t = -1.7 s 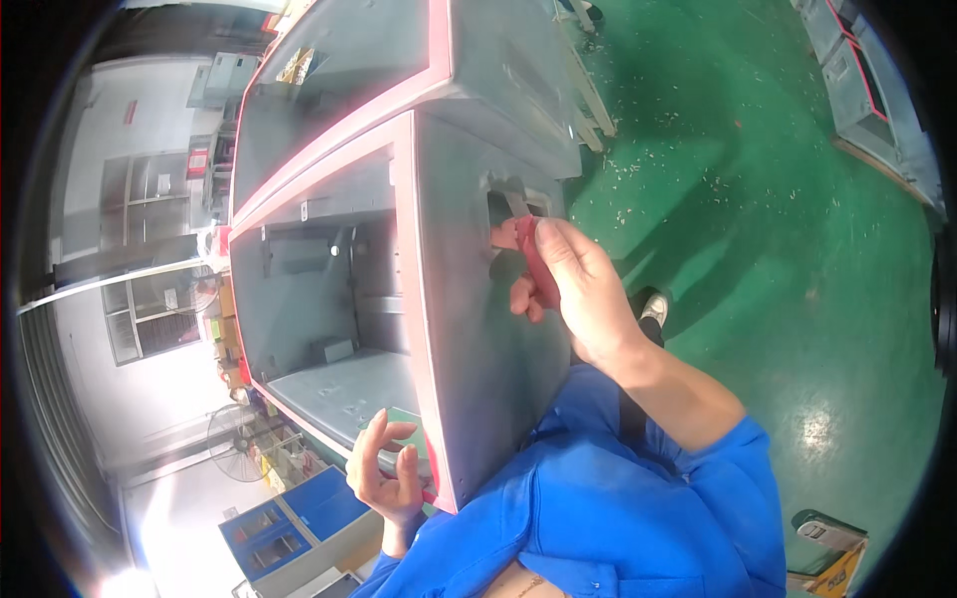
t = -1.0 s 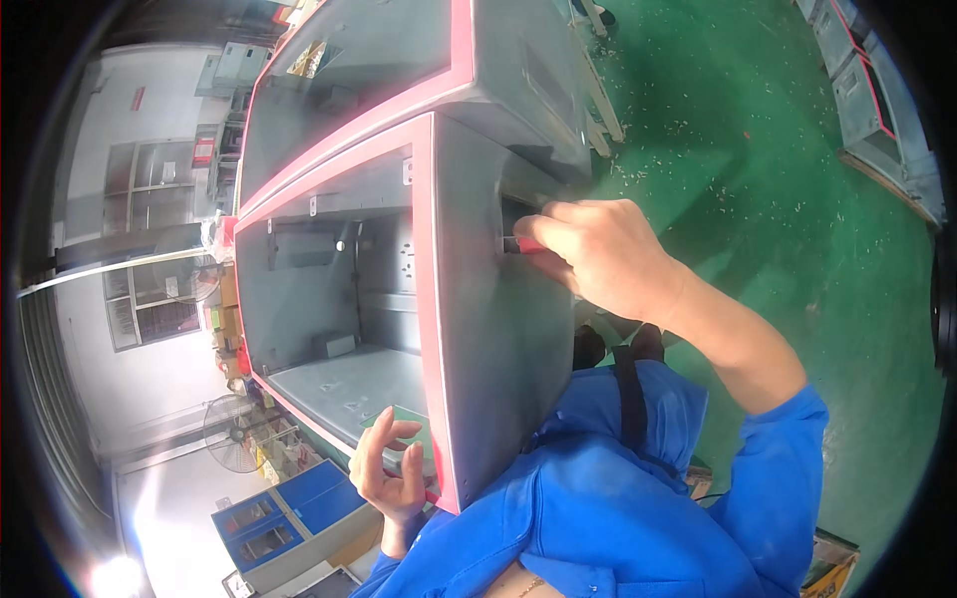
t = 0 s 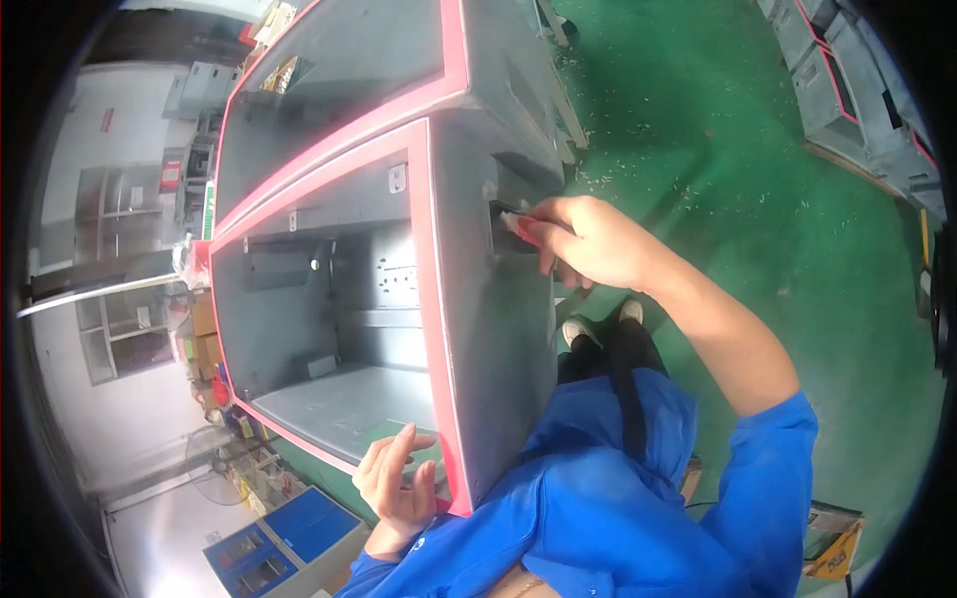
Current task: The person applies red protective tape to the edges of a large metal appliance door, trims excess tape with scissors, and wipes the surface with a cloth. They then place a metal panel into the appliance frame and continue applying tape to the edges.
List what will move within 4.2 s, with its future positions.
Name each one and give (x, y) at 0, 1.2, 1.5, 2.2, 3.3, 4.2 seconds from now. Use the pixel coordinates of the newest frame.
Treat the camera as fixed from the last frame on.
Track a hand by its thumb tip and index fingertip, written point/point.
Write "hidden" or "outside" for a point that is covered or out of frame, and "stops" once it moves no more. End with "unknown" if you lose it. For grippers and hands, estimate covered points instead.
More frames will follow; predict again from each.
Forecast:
red utility knife: (525, 227) (520, 206) (513, 248) (499, 226) (534, 294) (518, 268)
gray metal cabinet with red-taped rim: (407, 311) (400, 305) (407, 304) (425, 305) (426, 362) (421, 296)
left hand: (431, 454)/(406, 422) (475, 349)/(414, 306) (472, 346)/(411, 304) (451, 354)/(392, 313) (404, 471)/(366, 435) (452, 374)/(407, 357)
right hand: (530, 231)/(528, 239) (524, 201)/(515, 218) (521, 250)/(512, 267) (501, 226)/(498, 247) (505, 271)/(516, 299) (497, 259)/(513, 264)

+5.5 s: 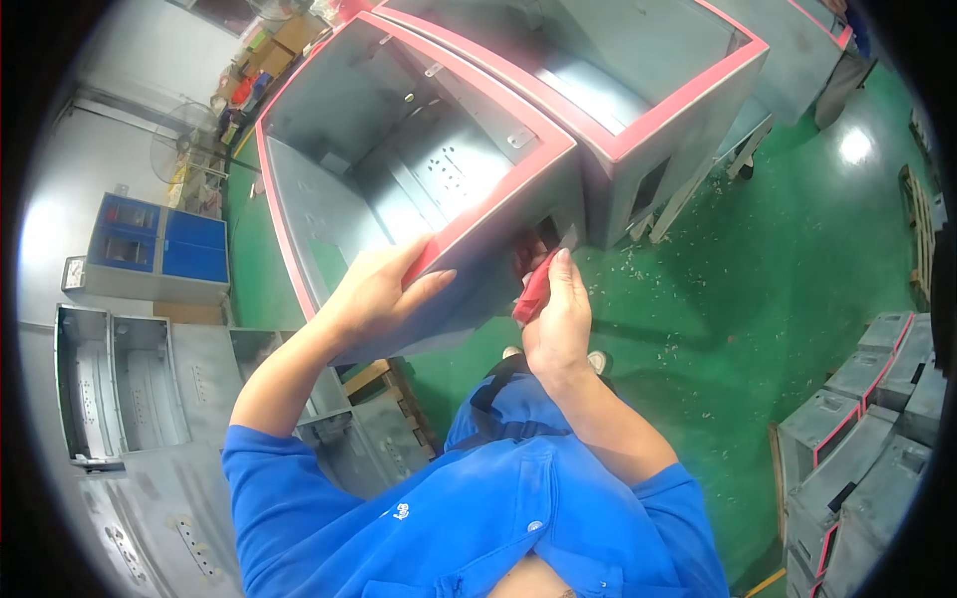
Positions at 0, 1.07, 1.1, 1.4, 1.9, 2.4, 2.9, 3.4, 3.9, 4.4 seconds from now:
red utility knife: (535, 287) (540, 264) (538, 265) (530, 273) (548, 284) (539, 264) (545, 280) (557, 302) (560, 278) hidden
gray metal cabinet with red-taped rim: (426, 194) (405, 207) (404, 208) (403, 210) (408, 209) (420, 212) (430, 215) (455, 208) (393, 178) (445, 172)
left hand: (443, 278)/(434, 244) (449, 276)/(445, 252) (449, 275)/(445, 251) (449, 276)/(443, 248) (449, 277)/(442, 248) (447, 276)/(440, 237) (445, 278)/(436, 241) (438, 284)/(432, 242) (443, 293)/(436, 221) (246, 247)/(236, 219)
right hand: (570, 253)/(538, 249) (540, 244)/(528, 256) (535, 247)/(524, 260) (528, 250)/(517, 267) (540, 269)/(536, 288) (527, 270)/(523, 256) (536, 292)/(542, 277) (556, 305)/(556, 303) (557, 289)/(561, 287) (529, 345)/(546, 336)

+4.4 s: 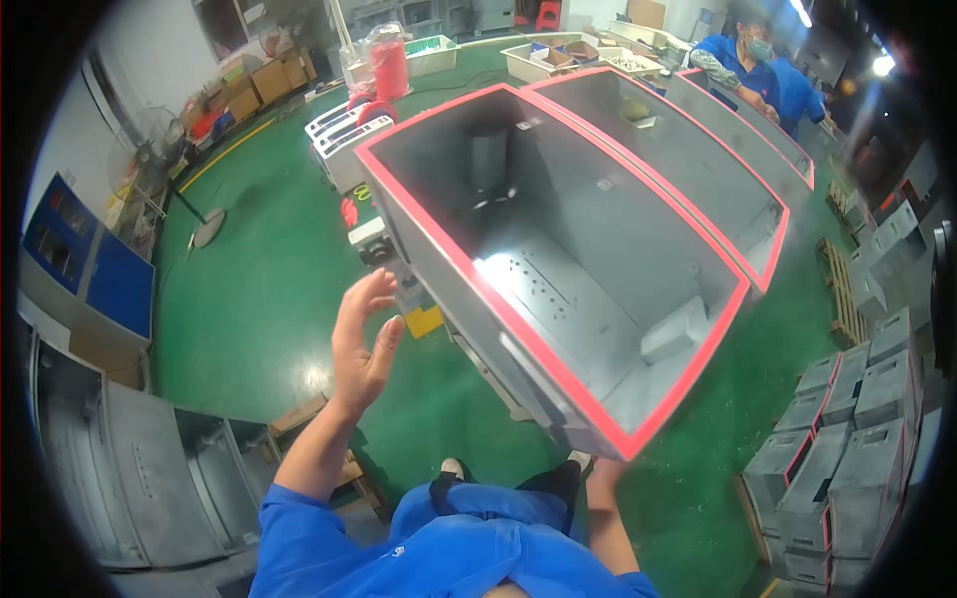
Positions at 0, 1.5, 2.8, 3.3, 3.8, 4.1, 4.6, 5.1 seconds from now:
red utility knife: hidden hidden hidden (498, 312) (406, 220) (392, 191) stops
gray metal cabinet with red-taped rim: (553, 277) (541, 272) (627, 204) (639, 209) (639, 209) (639, 209) (639, 209) (642, 202)
left hand: (400, 318)/(383, 270) (381, 209)/(388, 202) (499, 128)/(514, 130) (478, 305)/(487, 293) (402, 225)/(402, 216) (389, 195)/(389, 185) (467, 163)/(474, 138) (540, 147)/(561, 125)
right hand: (609, 434)/(616, 425) (606, 482)/(609, 482) (715, 393)/(716, 390) (511, 307)/(505, 300) (437, 324)/(436, 325) (441, 357)/(436, 350) (549, 225)/(559, 200) (552, 156)/(568, 129)

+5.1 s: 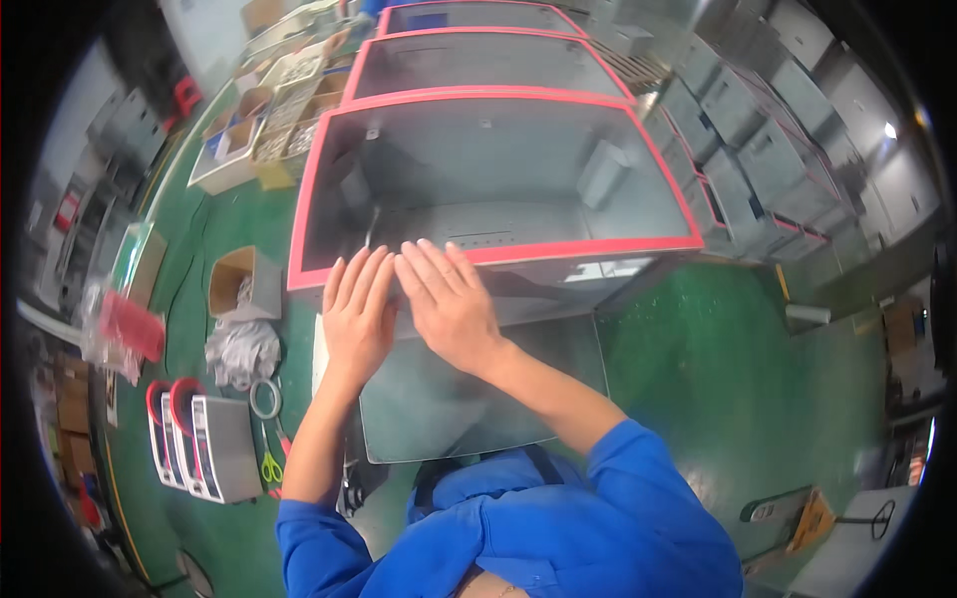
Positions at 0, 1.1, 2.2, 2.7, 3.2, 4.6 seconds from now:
gray metal cabinet with red-taped rim: (486, 209) (487, 213) (478, 238) stops
left hand: (389, 299)/(390, 257) (324, 309)/(302, 269) (431, 522)/(422, 505) (421, 557)/(418, 538) (420, 548)/(424, 534) (796, 572)/(802, 566)
right hand: (421, 300)/(407, 257) (686, 263)/(699, 228) (532, 480)/(528, 470) (513, 562)/(512, 543) (486, 566)/(479, 548) unknown

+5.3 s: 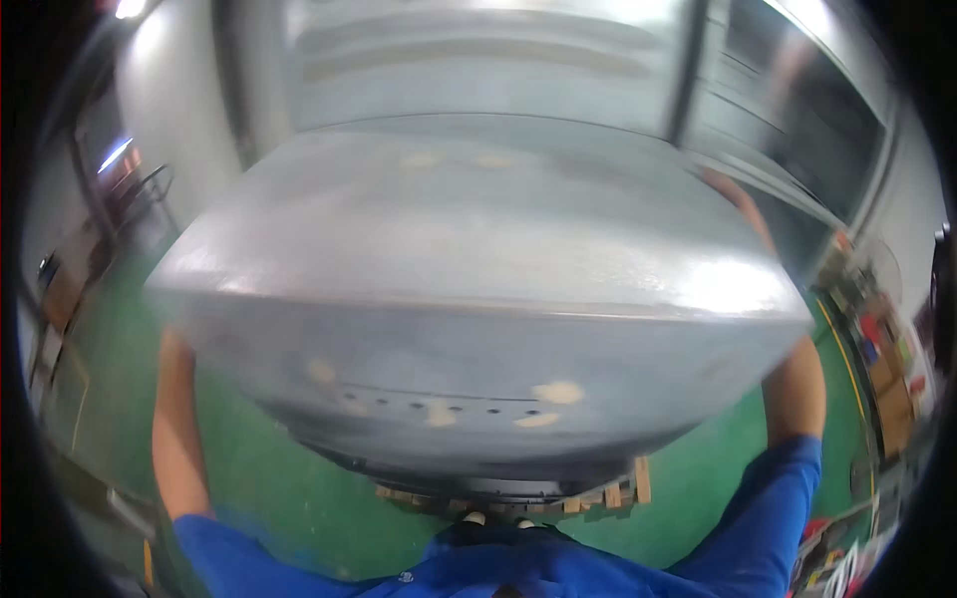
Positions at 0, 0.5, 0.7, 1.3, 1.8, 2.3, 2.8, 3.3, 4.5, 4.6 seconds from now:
bare gray metal cabinet: (478, 292) (518, 309) (528, 315) (773, 567) hidden hidden hidden hidden hidden hidden
left hand: (168, 265)/(191, 249) (220, 206)/(240, 201) (217, 187)/(237, 182) (708, 163)/(718, 184) (848, 511)/(837, 515) unknown
right hand: (707, 213)/(706, 181) (728, 228)/(725, 204) (757, 235)/(753, 218) unknown

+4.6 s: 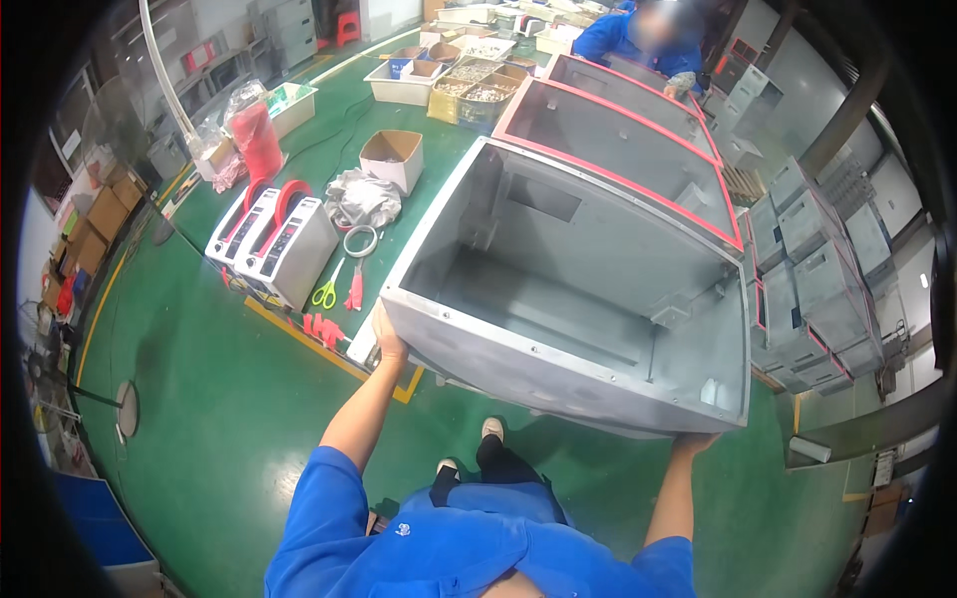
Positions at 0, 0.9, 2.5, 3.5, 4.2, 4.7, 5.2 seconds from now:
light gray cloth: (363, 199) (363, 199) (511, 157) (752, 378) (492, 180) (416, 137) (411, 218)
left hand: (379, 304)/(391, 290) (404, 306)/(406, 295) (470, 284)/(498, 257) (485, 256)/(515, 230) (389, 247)/(416, 230) (324, 315)/(338, 306) (316, 358)/(324, 354)
right hand: (724, 414)/(722, 396) (724, 400)/(723, 392) (516, 181)/(513, 146) (730, 424)/(751, 390) (460, 214)/(438, 184) (360, 173)/(373, 142) (369, 234)/(381, 210)

